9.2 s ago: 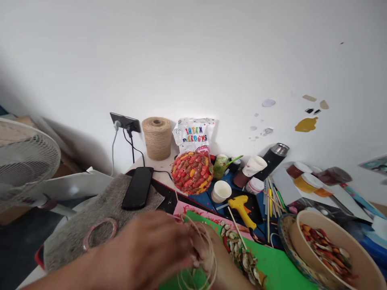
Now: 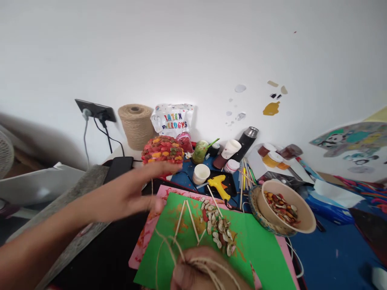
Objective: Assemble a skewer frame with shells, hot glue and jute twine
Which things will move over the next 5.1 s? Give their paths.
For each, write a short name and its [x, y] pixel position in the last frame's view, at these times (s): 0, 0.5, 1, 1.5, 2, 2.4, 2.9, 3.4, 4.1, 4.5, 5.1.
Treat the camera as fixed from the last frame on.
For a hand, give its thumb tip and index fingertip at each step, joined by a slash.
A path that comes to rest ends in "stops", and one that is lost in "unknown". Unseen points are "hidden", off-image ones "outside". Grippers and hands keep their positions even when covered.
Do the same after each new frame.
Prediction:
length of jute twine: [197, 264] [160, 207] [183, 208] [188, 225] [181, 185] [143, 202] [151, 203] [154, 203] [132, 207] [131, 202] [133, 197]
short wooden skewer: [215, 201] [215, 201] [215, 201] [215, 201] [215, 201] [215, 201] [215, 201] [215, 201] [227, 207] [218, 207] [218, 207]
right hand: [172, 259]/outside [167, 216]/[167, 225] [201, 201]/[191, 211] [183, 199]/[175, 194] [175, 210]/[170, 205] [221, 208]/[218, 229] [205, 212]/[205, 239] [208, 198]/[203, 217] [224, 194]/[222, 205] [215, 192]/[221, 185] [225, 191]/[222, 181]

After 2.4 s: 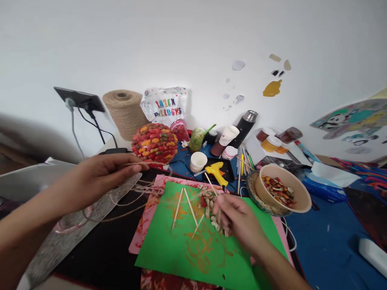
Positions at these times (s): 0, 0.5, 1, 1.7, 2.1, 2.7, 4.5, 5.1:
length of jute twine: [130, 193] [137, 194] [145, 194] [126, 199] [123, 193] [123, 189] [145, 195] [145, 195]
yellow hot glue gun: [216, 172] [216, 172] [216, 172] [216, 172] [216, 170] [220, 169] [239, 169] [237, 173]
short wooden skewer: [178, 208] [178, 208] [178, 208] [178, 208] [178, 208] [178, 208] [178, 208] [181, 200]
short wooden skewer: [211, 184] [211, 184] [211, 184] [223, 193] [213, 194] stops
left hand: [144, 167]/[145, 167] [198, 207]/[213, 192] [186, 184]/[180, 192] [183, 193]/[174, 196] [180, 190]/[174, 198] [185, 186]/[176, 196] unknown
right hand: [217, 194]/[214, 214] [200, 200]/[201, 224] [204, 185]/[199, 203] [221, 180]/[219, 191] [213, 179]/[219, 171] [222, 178]/[219, 167] [247, 178]/[240, 184] [245, 180]/[241, 184]

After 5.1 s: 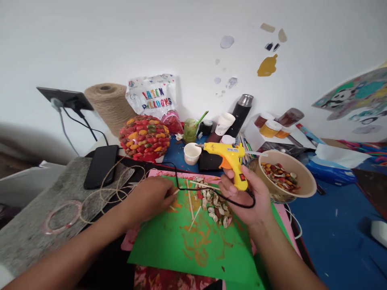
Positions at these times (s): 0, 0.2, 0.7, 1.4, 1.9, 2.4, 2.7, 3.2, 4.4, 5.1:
yellow hot glue gun: [230, 159] [231, 158] [222, 159] [208, 157] [205, 158] [199, 162] [197, 164] [197, 166] [222, 170] [222, 170]
short wooden skewer: [174, 193] [164, 200] [166, 163] [184, 184] [199, 210] [198, 205] [198, 206] [199, 209] [185, 177] [191, 182]
left hand: [174, 194]/[168, 200] [176, 192]/[170, 199] [166, 157]/[163, 161] [179, 169]/[181, 178] [194, 191]/[198, 199] [196, 191]/[200, 195] [197, 192]/[198, 200] [200, 197]/[199, 208] [180, 172]/[179, 172] [188, 184]/[183, 184]
right hand: [239, 166]/[235, 171] [240, 166]/[235, 168] [231, 165]/[226, 166] [217, 165]/[213, 168] [209, 173]/[205, 166] [201, 180]/[199, 172] [199, 182]/[197, 176] [199, 183]/[192, 176] [218, 167]/[206, 175] [216, 170]/[207, 173]

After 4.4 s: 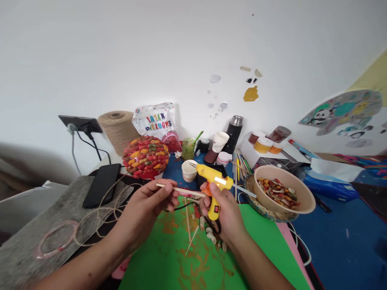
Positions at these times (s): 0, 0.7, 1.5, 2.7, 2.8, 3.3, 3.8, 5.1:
yellow hot glue gun: [215, 184] [216, 183] [212, 184] [209, 191] stops
short wooden skewer: [180, 190] [186, 196] [179, 189] [171, 188] [172, 188] [172, 190] stops
left hand: [176, 185]/[176, 186] [183, 198]/[180, 199] [178, 192]/[177, 206] [177, 189]/[175, 198] [177, 189]/[176, 198] stops
right hand: [212, 181]/[202, 190] [209, 184]/[203, 188] [209, 184]/[197, 190] [200, 193]/[196, 209] [201, 191]/[197, 209] [201, 192]/[198, 211] [201, 192]/[199, 214] [199, 193]/[200, 217]

